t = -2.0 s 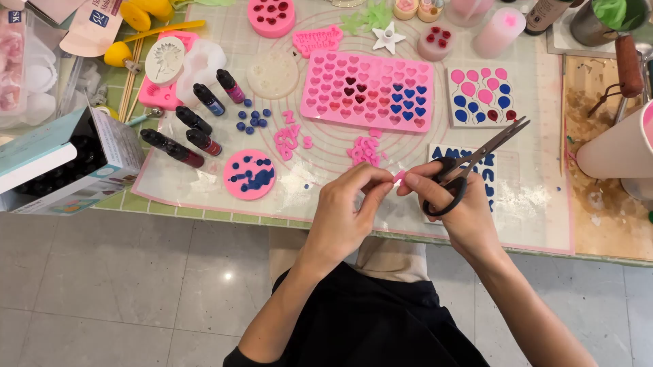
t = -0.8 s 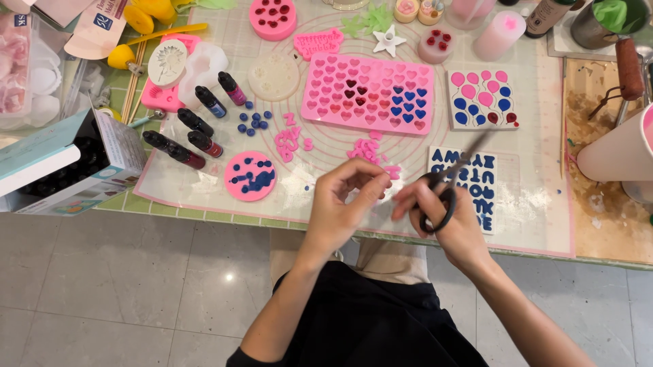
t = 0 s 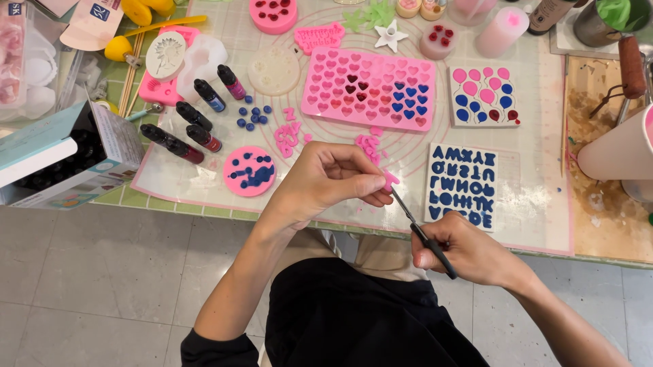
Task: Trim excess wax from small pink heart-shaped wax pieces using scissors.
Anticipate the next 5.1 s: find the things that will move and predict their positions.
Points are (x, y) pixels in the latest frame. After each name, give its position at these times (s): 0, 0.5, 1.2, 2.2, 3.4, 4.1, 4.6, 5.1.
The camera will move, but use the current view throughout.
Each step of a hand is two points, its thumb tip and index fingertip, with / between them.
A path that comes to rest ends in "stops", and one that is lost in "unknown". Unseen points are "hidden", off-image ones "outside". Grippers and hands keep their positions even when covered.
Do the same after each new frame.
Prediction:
black-handled scissors: (417, 226) (421, 228) (422, 226) (490, 192) (484, 230) (476, 237) (480, 182) (461, 170)
small pink wax piece: (389, 180) (390, 183) (395, 179) (400, 185) (407, 194) (404, 199) (398, 184) (395, 175)
left hand: (376, 182)/(381, 180) (376, 183)/(382, 182) (380, 181)/(388, 180) (379, 183)/(390, 185) (390, 193)/(398, 194) (395, 200)/(399, 199) (388, 189)/(393, 185) (385, 171)/(388, 170)
right hand: (410, 261)/(431, 260) (413, 260)/(442, 262) (414, 253)/(434, 261) (423, 193)/(421, 167) (417, 194)/(413, 179) (415, 202)/(414, 190) (430, 179)/(419, 177) (407, 178)/(402, 178)

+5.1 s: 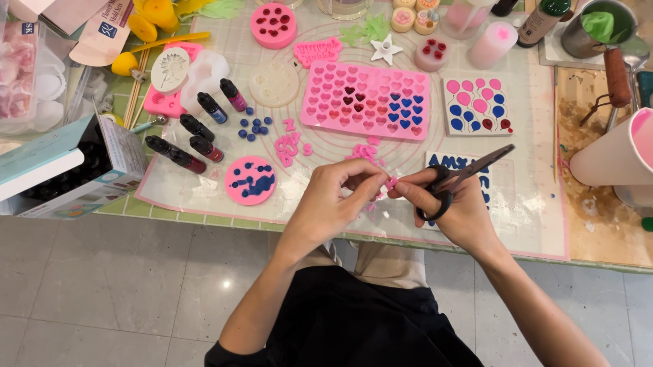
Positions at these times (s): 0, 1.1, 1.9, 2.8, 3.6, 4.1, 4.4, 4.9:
black-handled scissors: (456, 178) (457, 204) (458, 211) (458, 212) (447, 188) (456, 183) (452, 182) (431, 207)
small pink wax piece: (392, 183) (393, 182) (396, 183) (400, 185) (391, 194) (383, 188) (383, 193) (372, 204)
left hand: (382, 180)/(385, 179) (386, 189)/(389, 181) (390, 192)/(392, 182) (383, 182)/(393, 183) (386, 198)/(386, 193) (375, 187)/(379, 188) (365, 181)/(375, 175) (365, 208)/(368, 202)
right hand: (404, 186)/(399, 186) (403, 191)/(401, 184) (404, 194)/(403, 189) (402, 194)/(404, 188) (399, 201)/(395, 202) (402, 192)/(391, 190) (398, 195)/(391, 198) (382, 209)/(379, 204)

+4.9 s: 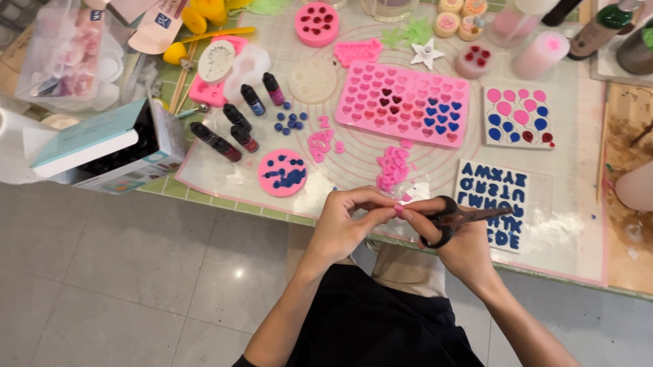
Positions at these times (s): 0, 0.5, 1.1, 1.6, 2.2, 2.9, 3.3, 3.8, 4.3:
black-handled scissors: (460, 218) (437, 206) (461, 206) (458, 225) (451, 221) (470, 205) (475, 205) (450, 230) (434, 242)
small pink wax piece: (399, 209) (318, 138) (323, 138) hidden hidden hidden hidden hidden hidden
small pink wax piece: hidden hidden hidden hidden (380, 177) (413, 204) (419, 204) (416, 192) (415, 191)
left hand: (392, 213)/(396, 207) (318, 137)/(314, 132) (317, 134)/(314, 133) (377, 186)/(374, 177) (376, 185)/(382, 171) (408, 206)/(418, 194) (411, 194)/(414, 189) (405, 195)/(411, 189) (406, 193)/(411, 187)
right hand: (409, 215)/(406, 210) (415, 214)/(446, 218) (438, 233)/(437, 235) (430, 237)/(444, 239) (421, 236)/(419, 247) (427, 215)/(419, 211) (423, 214)/(418, 215) (434, 249)/(434, 263) (419, 266)/(433, 274)

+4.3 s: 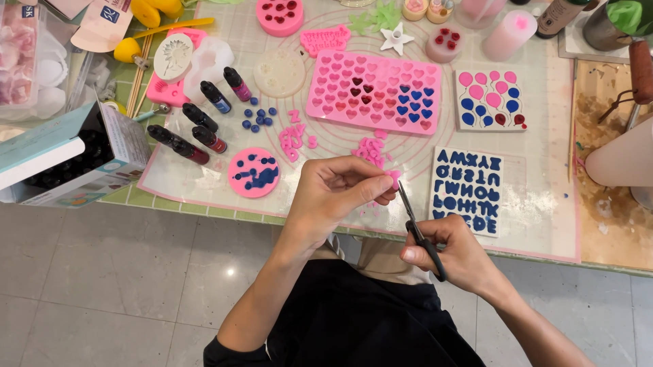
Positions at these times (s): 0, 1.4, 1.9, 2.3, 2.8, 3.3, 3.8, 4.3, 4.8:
black-handled scissors: (416, 228) (422, 227) (433, 225) (442, 225) (441, 221) (441, 220) (444, 226) (448, 199) (438, 204)
left hand: (383, 182)/(389, 175) (375, 176)/(377, 166) (383, 178)/(391, 169) (392, 178)/(397, 174) (395, 173)/(400, 170) (394, 174)/(398, 172) (388, 166)/(392, 164) (390, 181)/(396, 174) (398, 187)/(399, 172)
right hand: (403, 254)/(418, 260) (408, 248)/(425, 260) (424, 258)/(453, 253) (433, 259)/(462, 255) (432, 251)/(473, 252) (432, 248)/(479, 251) (428, 253)/(460, 252) (406, 193)/(411, 178) (407, 189)/(412, 176)

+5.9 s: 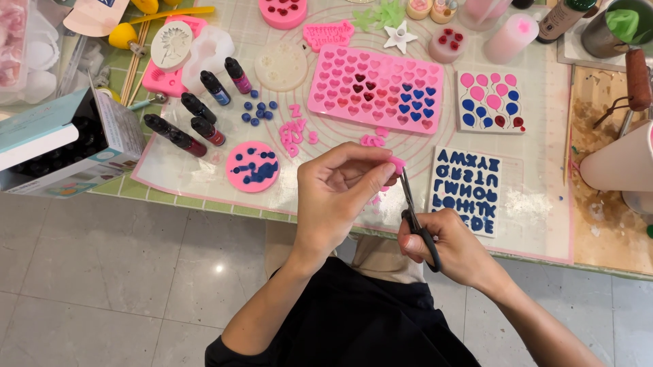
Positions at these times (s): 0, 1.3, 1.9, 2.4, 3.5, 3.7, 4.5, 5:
black-handled scissors: (413, 216) (426, 225) (431, 223) (430, 222) (432, 200) (434, 195) (476, 202) (476, 192)
small pink wax piece: (397, 165) (394, 168) (397, 175) (393, 166) (395, 181) (395, 178) (404, 171) (408, 175)
left hand: (387, 171)/(387, 155) (382, 165)/(388, 155) (391, 169)/(397, 162) (386, 162)/(391, 152) (387, 181)/(390, 171) (388, 178)/(391, 169) (395, 179)/(394, 171) (395, 182)/(397, 171)
right hand: (404, 241)/(416, 253) (412, 248)/(430, 254) (418, 247)/(454, 256) (413, 242)/(447, 259) (404, 189)/(407, 174) (405, 187)/(406, 171) (411, 179)/(412, 167) (409, 182)/(405, 171)

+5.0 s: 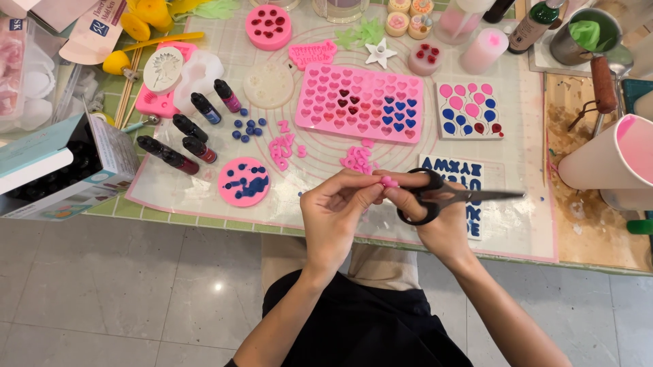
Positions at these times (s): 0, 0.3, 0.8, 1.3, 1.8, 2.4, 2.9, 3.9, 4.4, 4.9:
black-handled scissors: (454, 196) (461, 181) (479, 189) (531, 228) (556, 229) (557, 199) (478, 176) (467, 175) (476, 177) (480, 178)
small pink wax piece: (389, 182) (402, 191) (416, 201) (460, 237) (477, 222) (486, 209) (409, 203) (400, 202) (398, 192) (404, 173)
thin wooden skewer: (545, 131) (545, 131) (545, 131) (545, 131) (523, 128) (475, 155) (439, 217) (433, 224) (315, 138) (350, 248)
left hand: (376, 189)/(377, 179) (396, 194)/(400, 185) (404, 175)/(398, 170) (543, 104)/(539, 101) (530, 95)/(530, 89) (454, 162)/(461, 156) (387, 191)/(391, 187) (382, 199)/(389, 191) (329, 147)/(324, 146) (383, 216)/(369, 207)
right hand: (391, 189)/(387, 179) (403, 198)/(397, 199) (424, 204)/(418, 204) (463, 242)/(459, 236) (480, 227)/(478, 220) (498, 215)/(485, 209) (417, 208)/(414, 205) (410, 209)/(404, 208) (406, 201)/(402, 193) (408, 182)/(407, 179)

